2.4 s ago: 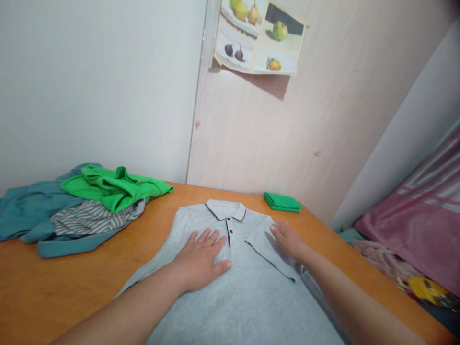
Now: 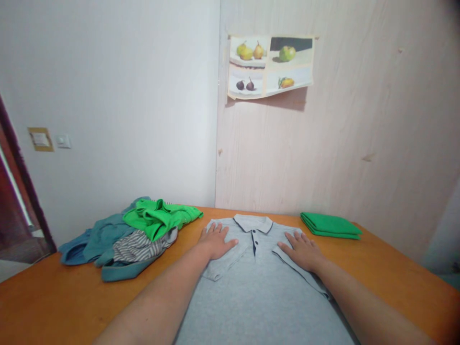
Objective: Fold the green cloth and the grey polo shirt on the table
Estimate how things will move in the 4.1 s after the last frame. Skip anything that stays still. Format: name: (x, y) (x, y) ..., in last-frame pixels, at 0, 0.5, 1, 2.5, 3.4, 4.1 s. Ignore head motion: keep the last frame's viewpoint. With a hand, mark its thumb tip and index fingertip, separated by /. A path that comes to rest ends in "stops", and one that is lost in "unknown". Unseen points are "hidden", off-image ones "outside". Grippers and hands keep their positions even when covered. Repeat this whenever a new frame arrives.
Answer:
grey polo shirt: (257, 286) (257, 278) (261, 292) (253, 279) (254, 276) (243, 279)
left hand: (237, 241)/(228, 228) (238, 233)/(230, 222) (234, 235)/(230, 228) (316, 277)/(318, 268) (323, 282)/(317, 287) (320, 287)/(308, 278)

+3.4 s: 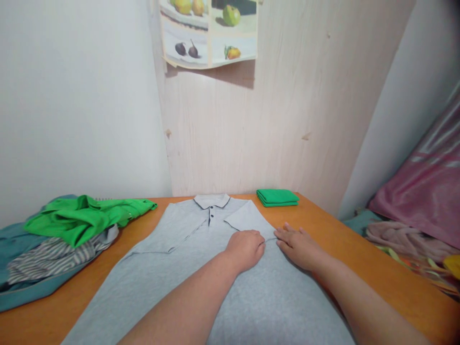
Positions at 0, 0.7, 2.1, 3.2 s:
grey polo shirt: (208, 257) (199, 262) (210, 304) (217, 322)
left hand: (264, 247)/(261, 251) (262, 251)/(255, 246) (163, 285)/(158, 261) (139, 338)/(145, 295)
right hand: (278, 243)/(272, 235) (272, 248)/(268, 237) (260, 269)/(260, 249) (278, 292)/(277, 263)

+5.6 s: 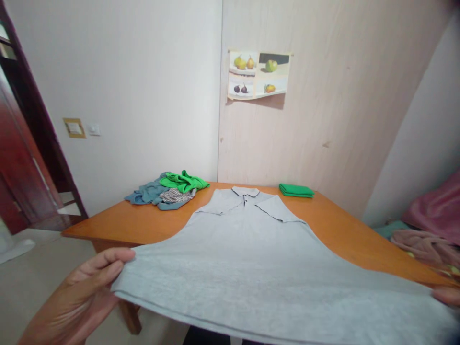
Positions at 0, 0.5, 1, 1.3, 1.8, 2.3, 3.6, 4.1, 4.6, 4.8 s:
grey polo shirt: (248, 257) (251, 238) (254, 221) (252, 209) (248, 219) (249, 215) (248, 219) (246, 219) (246, 220) (249, 221)

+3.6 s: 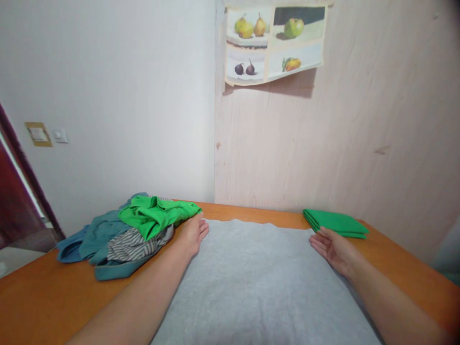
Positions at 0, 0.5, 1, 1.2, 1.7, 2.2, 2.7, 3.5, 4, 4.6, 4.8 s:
grey polo shirt: (259, 283) (256, 280) (256, 281) (262, 283) (267, 289) (261, 292) (264, 289) (265, 290) (263, 291) stops
left hand: (204, 216)/(204, 217) (249, 236)/(247, 230) (245, 241)/(239, 229) (244, 241)/(238, 229) (242, 241)/(238, 231) (237, 286)/(230, 261) (193, 285)/(191, 269) (202, 319)/(198, 277) (202, 317)/(198, 277) (202, 314)/(197, 273) (201, 314)/(197, 272)
right hand: (318, 232)/(317, 233) (270, 234)/(269, 229) (273, 242)/(277, 231) (288, 241)/(293, 233) (304, 247)/(310, 239) (289, 291)/(291, 268) (331, 294)/(332, 277) (330, 322)/(329, 293) (327, 320)/(327, 294) (411, 315)/(399, 320) (419, 318)/(412, 324)

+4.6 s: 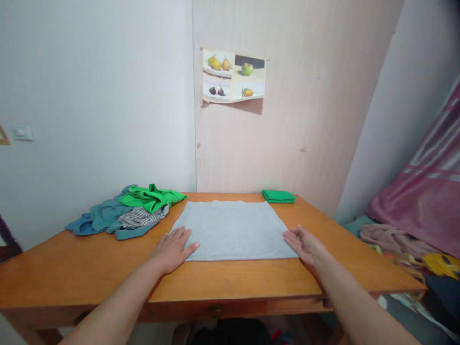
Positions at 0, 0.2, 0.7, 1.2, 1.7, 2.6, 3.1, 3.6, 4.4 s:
grey polo shirt: (231, 229) (231, 229) (231, 229) (231, 229) (228, 223) (222, 223) (248, 231) (248, 217) (235, 197)
right hand: (298, 225)/(294, 228) (302, 225)/(298, 228) (274, 223)/(271, 223) (264, 240)/(265, 231) (307, 255)/(295, 243) (290, 239)/(291, 232) (236, 259)/(239, 234) (283, 239)/(275, 237) (283, 171)/(278, 170)

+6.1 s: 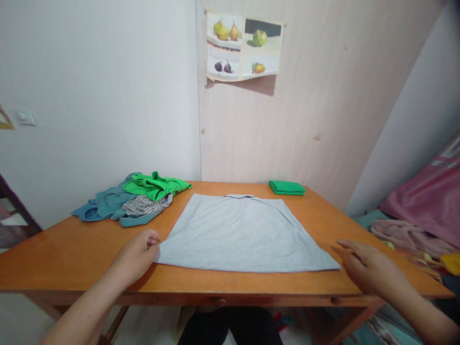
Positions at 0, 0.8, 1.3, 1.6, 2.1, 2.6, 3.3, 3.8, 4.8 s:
left hand: (160, 249)/(159, 242) (159, 248)/(164, 245) (210, 242)/(209, 229) (208, 239)/(205, 232) (225, 216)/(224, 213) (209, 201)/(210, 203) unknown

